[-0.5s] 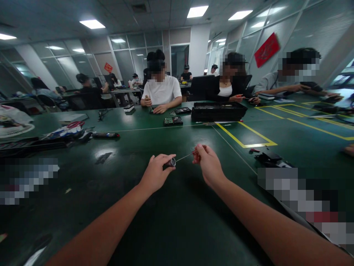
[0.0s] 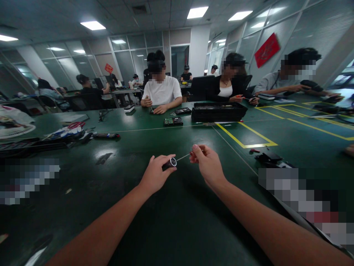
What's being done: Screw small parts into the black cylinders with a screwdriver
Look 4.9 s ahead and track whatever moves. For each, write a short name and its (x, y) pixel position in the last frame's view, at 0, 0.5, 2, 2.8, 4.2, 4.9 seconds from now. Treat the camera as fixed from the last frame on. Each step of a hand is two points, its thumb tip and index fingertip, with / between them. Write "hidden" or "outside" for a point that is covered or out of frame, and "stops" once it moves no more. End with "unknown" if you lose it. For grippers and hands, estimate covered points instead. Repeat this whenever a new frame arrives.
black cylinder with silver rim: (170, 163) (170, 164) (167, 171) (146, 158) (60, 177) (86, 171)
left hand: (174, 168)/(176, 155) (172, 167)/(177, 157) (174, 174)/(174, 173) (154, 159)/(156, 157) (64, 175)/(61, 168) (90, 167)/(90, 158)

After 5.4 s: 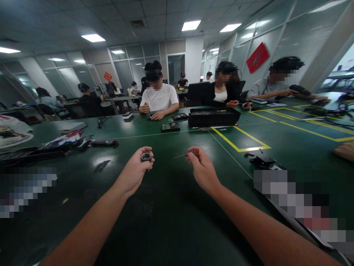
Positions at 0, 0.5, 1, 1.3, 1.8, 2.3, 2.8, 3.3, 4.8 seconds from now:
black cylinder with silver rim: (145, 158) (169, 172) (167, 171) (165, 170) (163, 170) (164, 171) (164, 171) (166, 173) (162, 166)
small red-handled screwdriver: (187, 154) (192, 161) (186, 160) (185, 164) (184, 163) (184, 166) (183, 166) (184, 166) (188, 157)
left hand: (153, 166)/(152, 150) (174, 180)/(175, 166) (172, 177)/(174, 165) (169, 174)/(171, 163) (168, 174)/(170, 163) (167, 175)/(170, 164) (167, 175)/(170, 164) (168, 176)/(172, 166) (165, 169)/(166, 158)
right hand: (190, 153)/(187, 152) (194, 152)/(192, 155) (187, 155)/(187, 157) (184, 155)/(191, 169) (181, 160)/(182, 163) (184, 156)/(180, 156) (184, 157)/(179, 157) (185, 158)/(180, 155) (190, 151)/(188, 155)

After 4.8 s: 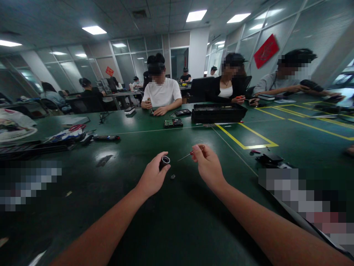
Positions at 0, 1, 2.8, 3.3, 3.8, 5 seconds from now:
black cylinder with silver rim: (164, 162) (165, 173) hidden hidden (47, 179) (168, 162)
left hand: (168, 165)/(169, 153) (172, 174)/(172, 175) unknown
right hand: (194, 146)/(192, 151) (193, 148)/(189, 153) (193, 147)/(189, 154) (192, 147)/(189, 154) (191, 148)/(188, 154) (189, 152)/(188, 151)

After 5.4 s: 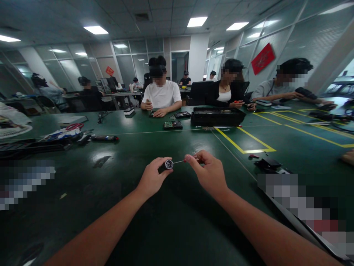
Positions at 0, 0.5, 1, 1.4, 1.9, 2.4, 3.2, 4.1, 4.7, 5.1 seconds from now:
right hand: (187, 156)/(190, 163) (187, 157)/(183, 162) (185, 160)/(180, 162) (183, 162)/(179, 155) (189, 154)/(187, 157) (195, 150)/(191, 155) (189, 155)/(187, 160) (197, 149)/(193, 154) (191, 158)/(188, 157) (190, 158)/(185, 154)

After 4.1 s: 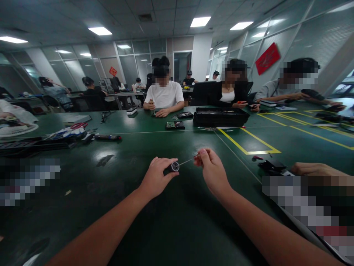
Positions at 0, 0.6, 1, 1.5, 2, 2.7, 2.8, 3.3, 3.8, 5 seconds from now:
small red-handled screwdriver: (195, 157) (192, 161) (190, 163) (189, 163) (189, 163) (196, 158) (196, 157) (189, 162) (189, 163) (193, 159)
right hand: (201, 149)/(197, 154) (195, 158)/(191, 158) (194, 158)/(188, 154) (193, 160)/(189, 153) (194, 160)/(190, 155) (202, 149)/(198, 154) (201, 149)/(196, 155) (192, 158)/(188, 159) (194, 158)/(189, 151) (198, 152)/(194, 156)

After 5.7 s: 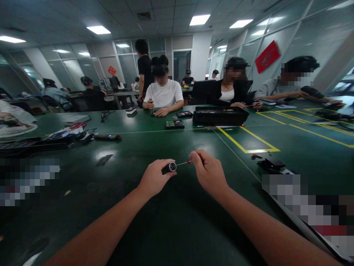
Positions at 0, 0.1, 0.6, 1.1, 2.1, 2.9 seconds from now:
right hand: (192, 154)/(189, 159) (193, 155)/(190, 152) (199, 149)/(195, 154) (190, 151)/(191, 157) (189, 155)/(185, 155) (198, 148)/(196, 155)

